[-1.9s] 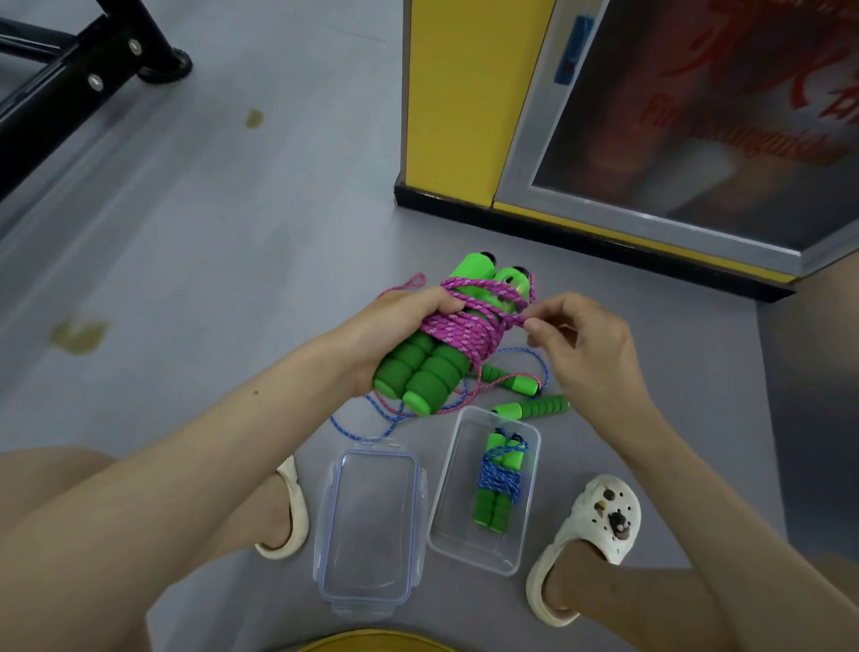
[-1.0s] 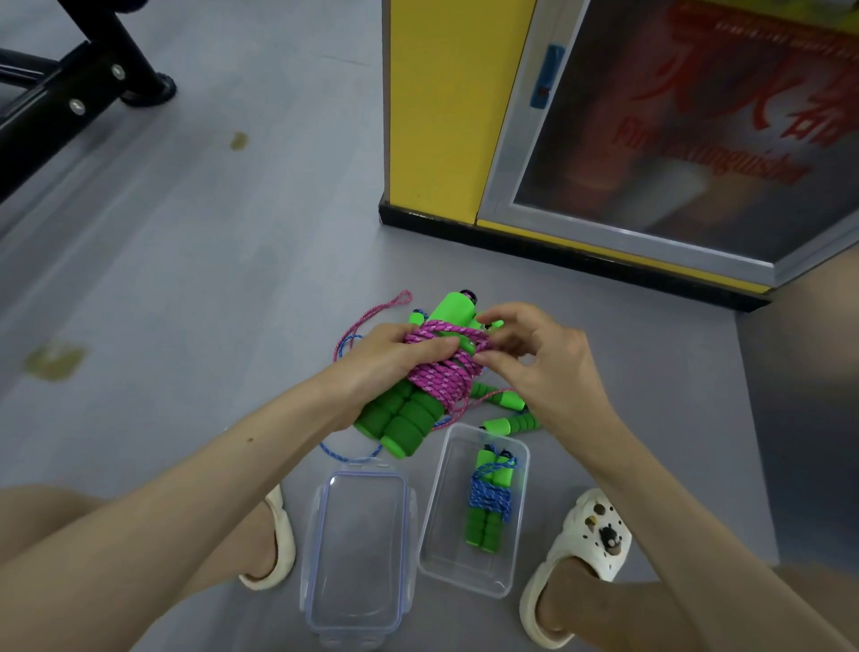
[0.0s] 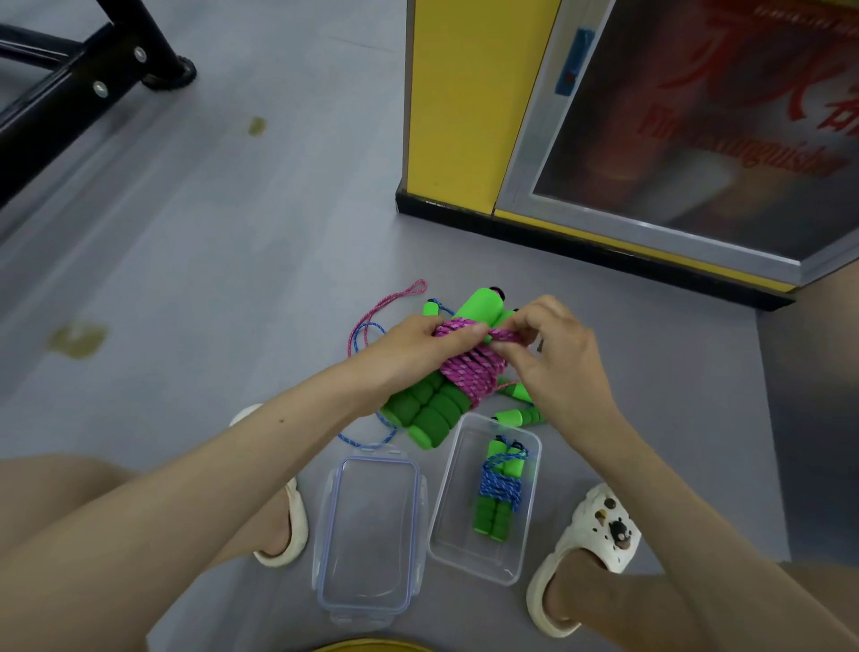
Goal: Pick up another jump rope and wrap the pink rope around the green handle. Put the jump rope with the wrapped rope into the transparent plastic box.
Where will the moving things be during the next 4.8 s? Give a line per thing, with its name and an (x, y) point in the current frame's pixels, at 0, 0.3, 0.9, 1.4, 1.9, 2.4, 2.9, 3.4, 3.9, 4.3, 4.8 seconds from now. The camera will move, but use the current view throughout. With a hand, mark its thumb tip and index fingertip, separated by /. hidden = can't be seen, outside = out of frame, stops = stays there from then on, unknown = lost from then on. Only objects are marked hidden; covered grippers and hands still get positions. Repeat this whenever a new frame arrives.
pink jump rope with green handles: (463, 363) (464, 349) (472, 340) (489, 350) (507, 396) (565, 446) (495, 485) (464, 500) stops
left hand: (489, 331)/(487, 354) (475, 306)/(478, 328) (499, 325)/(470, 318) (493, 316)/(501, 327) (515, 369)/(516, 368) (574, 420)/(564, 420) (483, 450)/(476, 457) (457, 490)/(443, 485) (469, 501)/(491, 464) (478, 508)/(494, 465) (477, 497)/(494, 463)
right hand: (490, 338)/(500, 335) (491, 321)/(499, 323) (502, 324)/(504, 333) (545, 326)/(540, 330) (549, 359)/(542, 367) (613, 411)/(591, 436) (496, 476)/(497, 471) (462, 490)/(470, 492) (493, 503)/(499, 485) (485, 507)/(488, 442) (489, 491)/(489, 450)

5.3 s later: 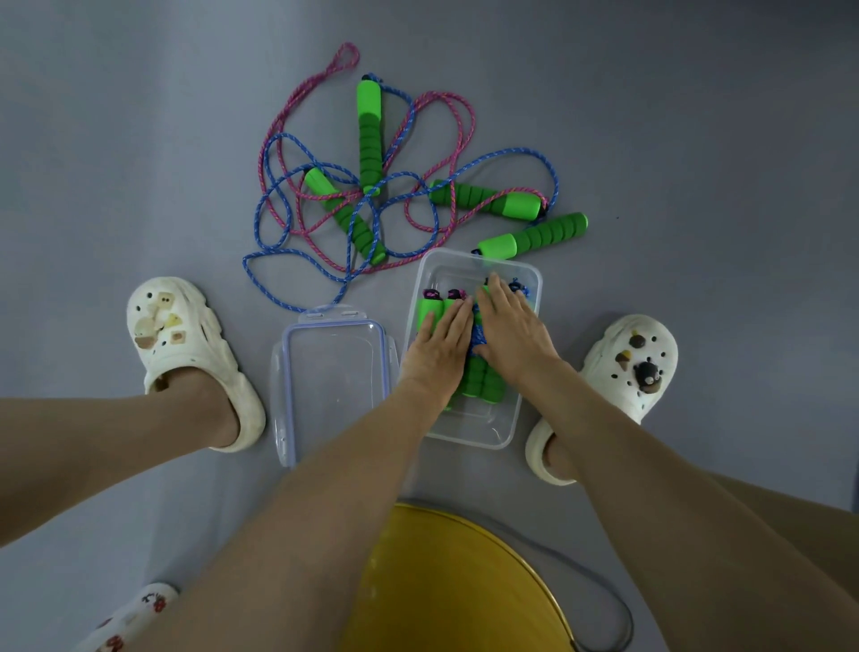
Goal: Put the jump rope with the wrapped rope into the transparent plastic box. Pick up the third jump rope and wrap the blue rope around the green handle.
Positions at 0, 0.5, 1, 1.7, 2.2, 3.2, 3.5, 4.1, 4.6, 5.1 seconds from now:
blue jump rope with green handles: (372, 194) (372, 194) (373, 191) (433, 279) (246, 287) (264, 244) (160, 54) (176, 52) (228, 187) (198, 39)
left hand: (460, 352)/(472, 300) (429, 314)/(396, 253) (427, 316)/(399, 266) (483, 107)/(537, 211) (349, 303)/(309, 336) (267, 478)/(354, 402) unknown
right hand: (478, 345)/(481, 280) (533, 245)/(528, 245) (479, 242)/(504, 278) (442, 256)/(466, 198) (434, 233)/(424, 82) outside (359, 64)/(295, 116) (260, 81)/(277, 143) outside/(169, 27) (255, 275)/(202, 283)

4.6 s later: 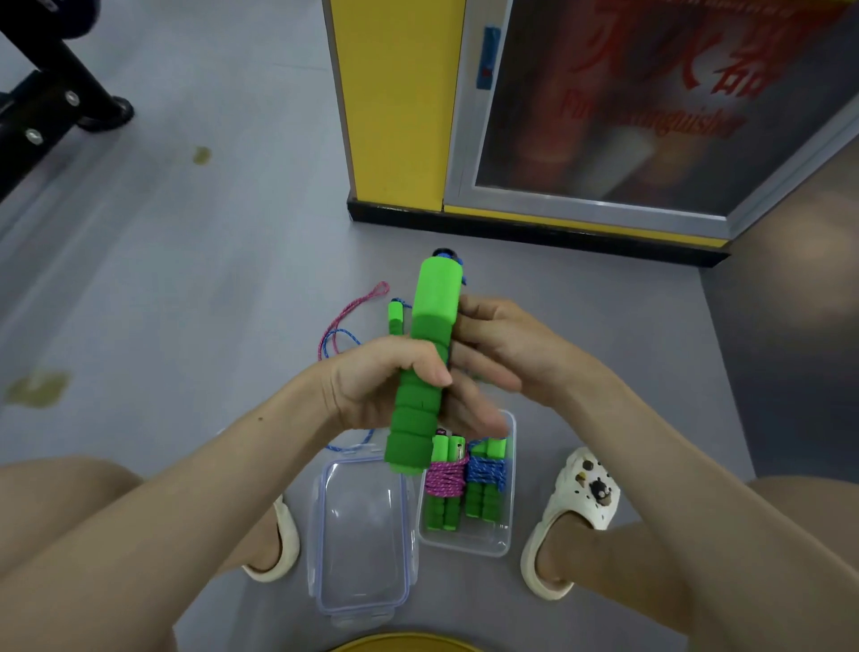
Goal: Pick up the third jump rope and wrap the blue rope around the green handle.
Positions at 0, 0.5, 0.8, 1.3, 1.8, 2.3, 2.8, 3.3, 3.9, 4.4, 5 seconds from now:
blue jump rope with green handles: (425, 360) (405, 318) (404, 344) (403, 378) (412, 319) (409, 314) (405, 347) (395, 311) (384, 320) (378, 321) (405, 294)
left hand: (456, 395)/(510, 397) (437, 332)/(459, 252) (426, 381)/(425, 359) (408, 420)/(465, 418) (436, 334)/(510, 297) (435, 351)/(432, 323) (418, 389)/(423, 407) (426, 322)/(488, 275) (401, 352)/(404, 329) (414, 338)/(447, 354) (432, 314)/(458, 250)
right hand: (438, 320)/(418, 323) (415, 391)/(403, 392) (419, 376)/(422, 384) (428, 350)/(416, 339) (433, 338)/(427, 317) (422, 345)/(417, 352) (436, 316)/(426, 318) (411, 316)/(391, 298) (405, 333)/(393, 337) (421, 290)/(417, 299) (414, 345)/(408, 355)

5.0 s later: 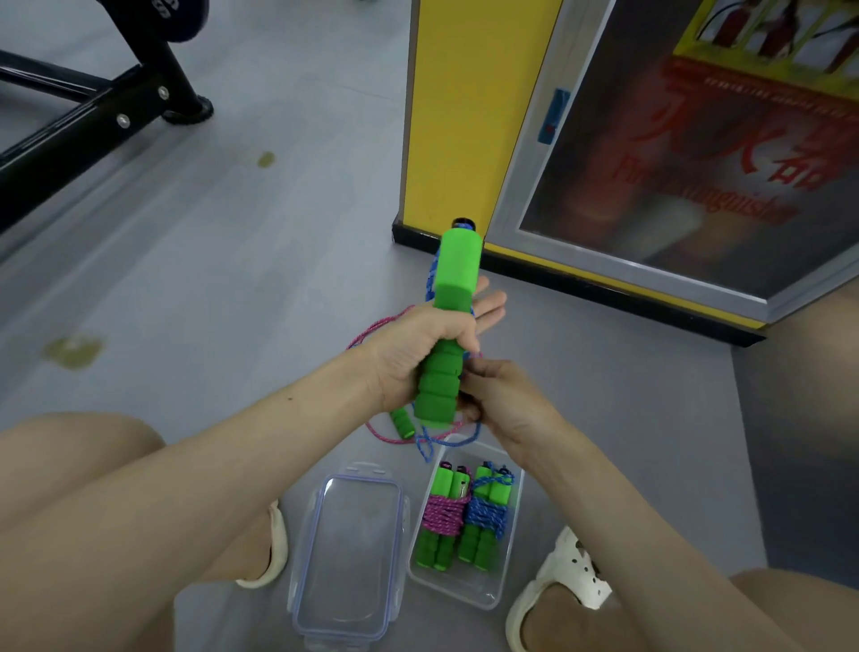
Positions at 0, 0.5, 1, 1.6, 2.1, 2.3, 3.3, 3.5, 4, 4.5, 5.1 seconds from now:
blue jump rope with green handles: (447, 327) (441, 358) (454, 364) (459, 339) (441, 377) (447, 375) (439, 356) (441, 379) (466, 379) (453, 341) (451, 388)
left hand: (473, 352)/(505, 294) (451, 402)/(463, 388) (482, 392)/(545, 379) (475, 386)/(482, 299) (446, 414)/(469, 423) (462, 410)/(495, 414) (448, 405)/(444, 385) (443, 419)/(471, 433) (496, 404)/(564, 382) (485, 385)/(474, 354) (454, 430)/(468, 444)
right hand: (445, 376)/(438, 385) (479, 348)/(470, 355) (507, 352)/(473, 376) (465, 383)/(458, 380) (484, 359)/(475, 359) (486, 350)/(476, 367) (474, 371)/(462, 364) (482, 362)/(468, 360) unknown

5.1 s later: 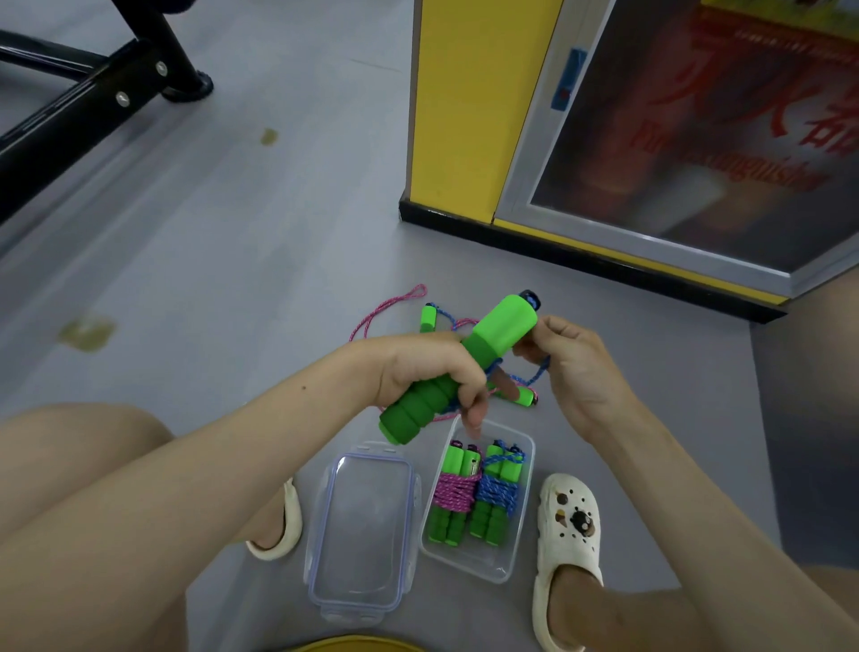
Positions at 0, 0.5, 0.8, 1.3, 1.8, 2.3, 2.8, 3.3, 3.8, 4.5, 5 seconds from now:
blue jump rope with green handles: (463, 366) (486, 317) (480, 310) (454, 357) (473, 311) (438, 312) (457, 338) (428, 278) (441, 314) (472, 333) (458, 315)
left hand: (467, 408)/(481, 422) (509, 335)/(553, 290) (488, 352)/(494, 295) (464, 402)/(478, 401) (500, 329)/(553, 292) (443, 358)/(444, 281) (478, 362)/(511, 379) (460, 272)/(467, 245) (427, 350)/(425, 339) (499, 333)/(546, 327) (488, 341)/(487, 321)
right hand: (525, 322)/(508, 334) (487, 369)/(479, 384) (492, 352)/(499, 378) (534, 314)/(523, 327) (487, 342)/(473, 345) (484, 334)/(476, 348) (500, 303)/(486, 328) (474, 347)/(468, 334) (486, 338)/(487, 334) (507, 338)/(483, 333) (461, 361)/(459, 370)

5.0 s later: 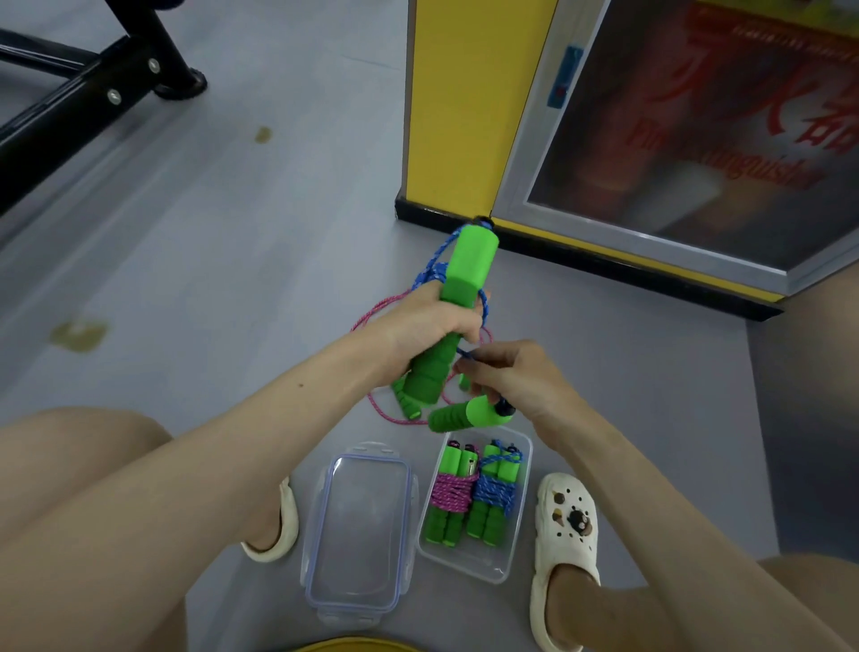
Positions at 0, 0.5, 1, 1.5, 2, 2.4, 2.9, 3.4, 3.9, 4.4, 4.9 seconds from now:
blue jump rope with green handles: (454, 316) (462, 335) (437, 322) (478, 349) (479, 350) (515, 352) (461, 368) (468, 377) (505, 379) (497, 375) (495, 369)
left hand: (484, 342)/(482, 322) (461, 374)/(456, 352) (447, 320)/(443, 317) (485, 342)/(505, 342) (475, 359)/(512, 354) (438, 375)/(442, 356) (447, 309)/(433, 308) (493, 288)/(476, 298) (513, 331)/(503, 350) (536, 367)/(486, 322) (529, 354)/(486, 300)
right hand: (457, 363)/(454, 372) (477, 357)/(476, 362) (445, 381)/(457, 353) (480, 358)/(495, 331) (481, 347)/(494, 343) (527, 353)/(543, 341) (568, 334)/(584, 316) (560, 285)/(554, 309) (523, 313)/(509, 349) (533, 305)/(504, 322) (528, 305)/(500, 317)

